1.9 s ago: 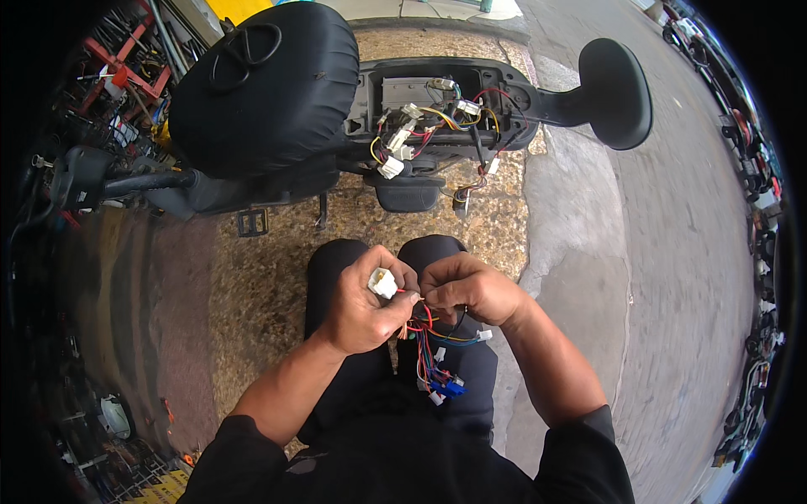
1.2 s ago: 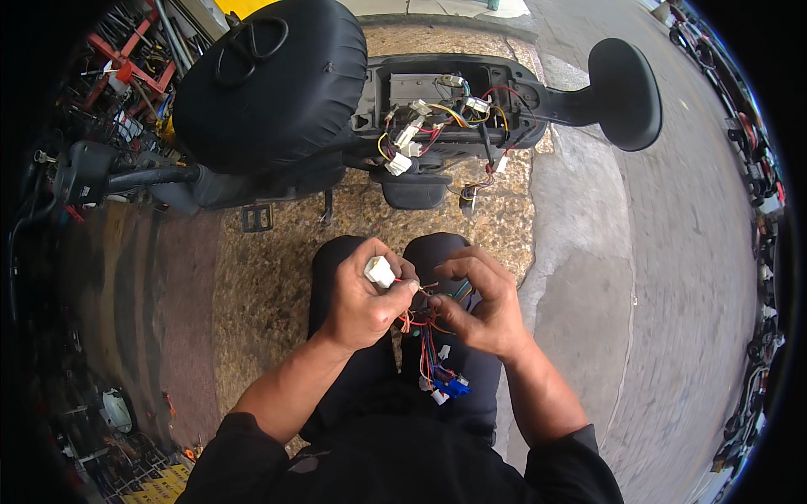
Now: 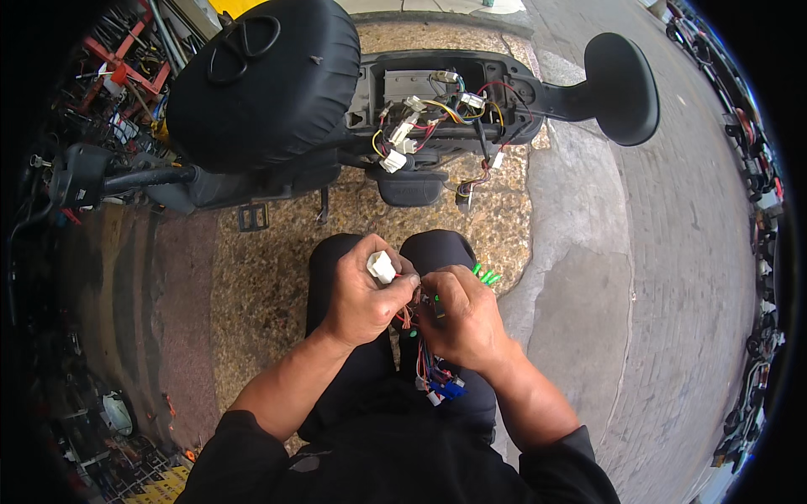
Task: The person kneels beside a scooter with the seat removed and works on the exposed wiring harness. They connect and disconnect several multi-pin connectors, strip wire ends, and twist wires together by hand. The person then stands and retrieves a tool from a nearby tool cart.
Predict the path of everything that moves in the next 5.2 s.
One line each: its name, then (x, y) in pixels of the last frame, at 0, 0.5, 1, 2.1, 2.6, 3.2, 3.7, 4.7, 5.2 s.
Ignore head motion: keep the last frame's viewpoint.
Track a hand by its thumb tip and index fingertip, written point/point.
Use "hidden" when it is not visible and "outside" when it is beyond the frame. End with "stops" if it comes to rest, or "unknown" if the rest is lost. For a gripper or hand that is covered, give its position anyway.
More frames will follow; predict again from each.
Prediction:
left hand: (412, 282)/(401, 272) (414, 284)/(396, 277) (413, 281)/(396, 277) (417, 279)/(400, 274) (421, 279)/(405, 274) (417, 277)/(400, 273) (422, 278)/(406, 274) (423, 282)/(411, 273) (414, 277)/(417, 265)
right hand: (426, 301)/(429, 284) (421, 297)/(429, 299) (429, 298)/(438, 275) (429, 304)/(438, 279) (432, 295)/(436, 286) (429, 303)/(443, 279) (432, 290)/(436, 282) (437, 294)/(440, 291) (443, 303)/(450, 288)

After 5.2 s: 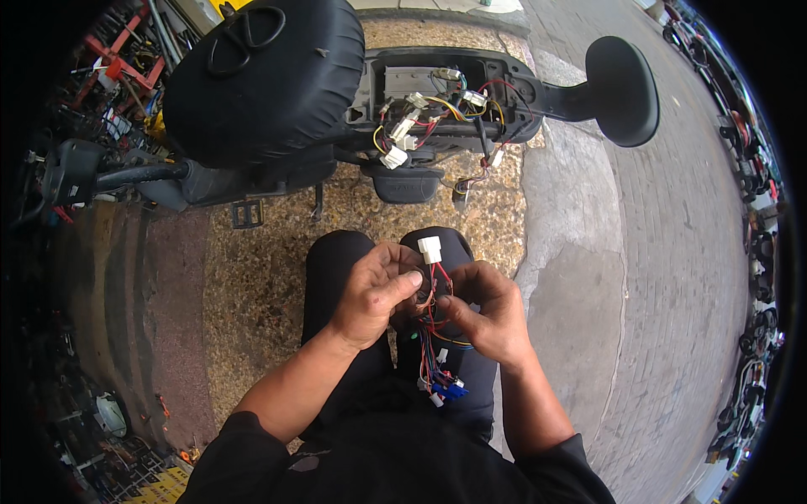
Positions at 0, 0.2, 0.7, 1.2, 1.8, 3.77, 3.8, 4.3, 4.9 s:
motor controller with multicolored wiring harness and connectors: (427, 325) (432, 326) (428, 329) (432, 328) (443, 330) (419, 326) stops
left hand: (416, 274)/(417, 262) (426, 280)/(427, 270) (426, 276)/(430, 275) (436, 274)/(447, 262) (462, 288)/(456, 287) (412, 275)/(407, 279) (412, 275)/(407, 278) (413, 273)/(407, 278) (416, 284)/(408, 283)
right hand: (444, 301)/(450, 285) (456, 301)/(465, 277) (441, 306)/(441, 281) (453, 293)/(454, 285) (483, 288)/(483, 293) (431, 302)/(435, 296) stops

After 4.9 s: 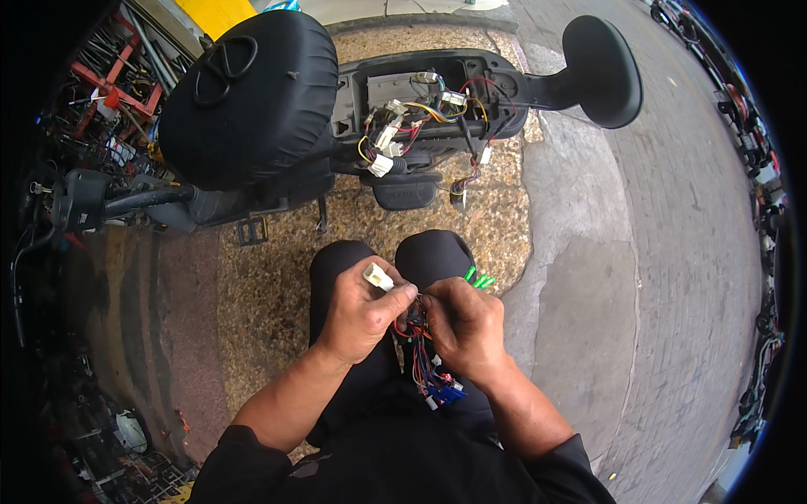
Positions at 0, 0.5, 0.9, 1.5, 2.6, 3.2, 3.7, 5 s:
motor controller with multicolored wiring harness and connectors: (415, 330) (412, 331) (416, 336) (411, 334) (408, 339) (411, 346) (410, 345) (414, 351)
left hand: (409, 288)/(401, 287) (408, 295)/(397, 288) (406, 304)/(396, 292) (403, 311)/(394, 290) (402, 321)/(404, 315) (405, 331)/(404, 318) (403, 333)/(403, 321) (401, 339)/(400, 329)
right hand: (429, 300)/(433, 295) (427, 311)/(432, 309) (421, 313)/(427, 322) (424, 316)/(428, 316) (425, 325)/(427, 325) (426, 335)/(426, 331) (428, 335)/(430, 333) (432, 330)/(438, 331)

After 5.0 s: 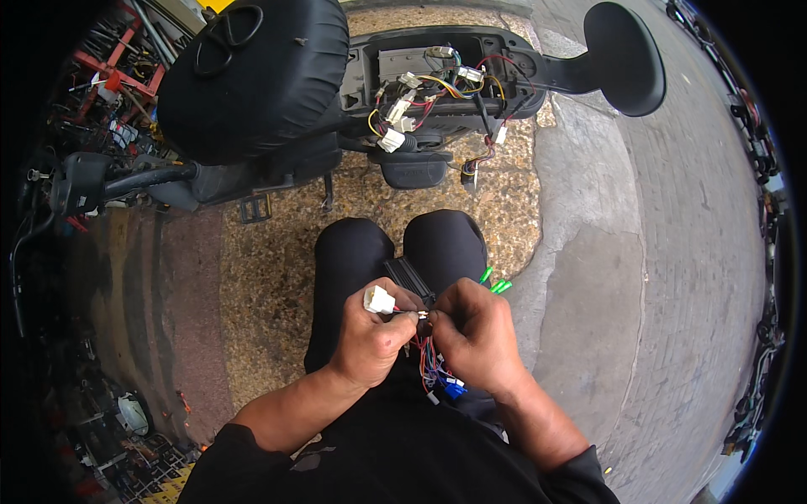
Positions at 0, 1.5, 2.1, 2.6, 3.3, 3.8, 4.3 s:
left hand: (408, 322)/(408, 312) (413, 324)/(412, 317) (413, 322)/(410, 322) (412, 309)/(402, 313) (414, 300)/(406, 301) (415, 293)/(412, 289) (423, 299)/(417, 300)
right hand: (442, 314)/(447, 315) (437, 307)/(448, 315) (430, 309)/(444, 315) (431, 299)/(434, 302) (421, 321)/(425, 317) (437, 313)/(432, 296) (432, 305)/(441, 310)

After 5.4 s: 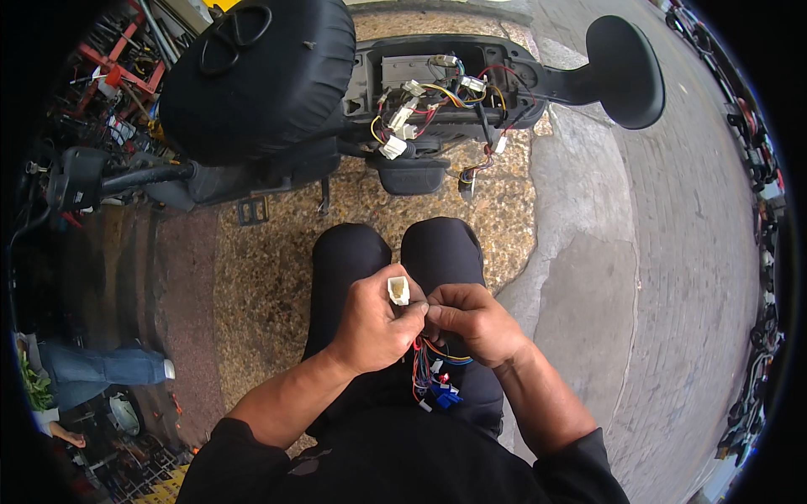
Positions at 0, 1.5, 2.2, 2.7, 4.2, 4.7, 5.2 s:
motor controller with multicolored wiring harness and connectors: (425, 340) (418, 329) (420, 334) (412, 335) (389, 367) (355, 384) (445, 46)
left hand: (419, 305)/(417, 305) (421, 286)/(419, 288) (416, 280)/(419, 278) (424, 278)/(426, 267) (445, 300)/(444, 296) (476, 262)/(469, 267) (567, 94)/(560, 77)
right hand: (422, 312)/(426, 319) (436, 309)/(436, 289) (439, 294)/(439, 293) (437, 295)/(436, 304) (439, 348)/(438, 313) (435, 305)/(439, 304) (498, 98)/(515, 86)

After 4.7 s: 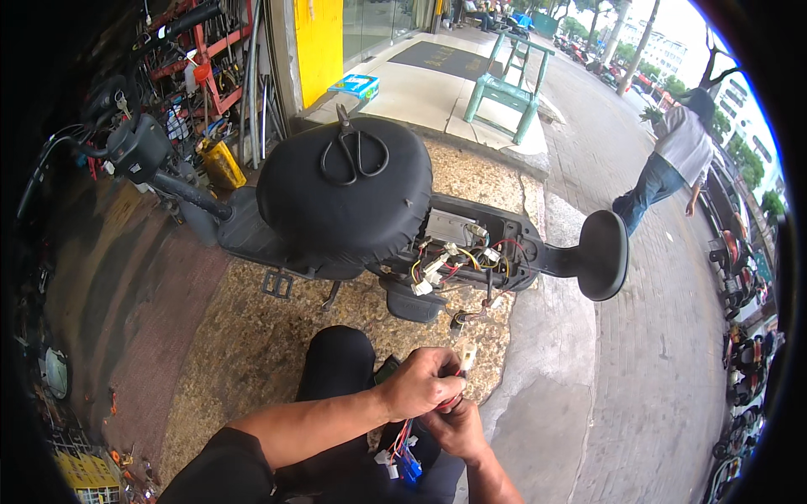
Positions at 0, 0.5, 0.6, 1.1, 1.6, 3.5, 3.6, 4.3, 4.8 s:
motor controller with multicolored wiring harness and connectors: (403, 431) (494, 249) (499, 234) (513, 239) (499, 258) (481, 225) (481, 225) (481, 225) hidden
left hand: (464, 382)/(459, 385) (554, 275)/(553, 261) (532, 267)/(528, 256) (501, 280)/(498, 270) (430, 336)/(427, 328) (403, 400)/(398, 392) (392, 407)/(386, 399) (176, 465)/(173, 465) (102, 465)/(103, 468)
right hand: (420, 409)/(422, 409) (505, 266)/(520, 258) (492, 269)/(496, 266) (480, 294)/(491, 291) (493, 290)/(496, 281) (433, 405)/(442, 406) (434, 413)/(442, 412) (318, 340)/(336, 340) (165, 115)/(168, 112)

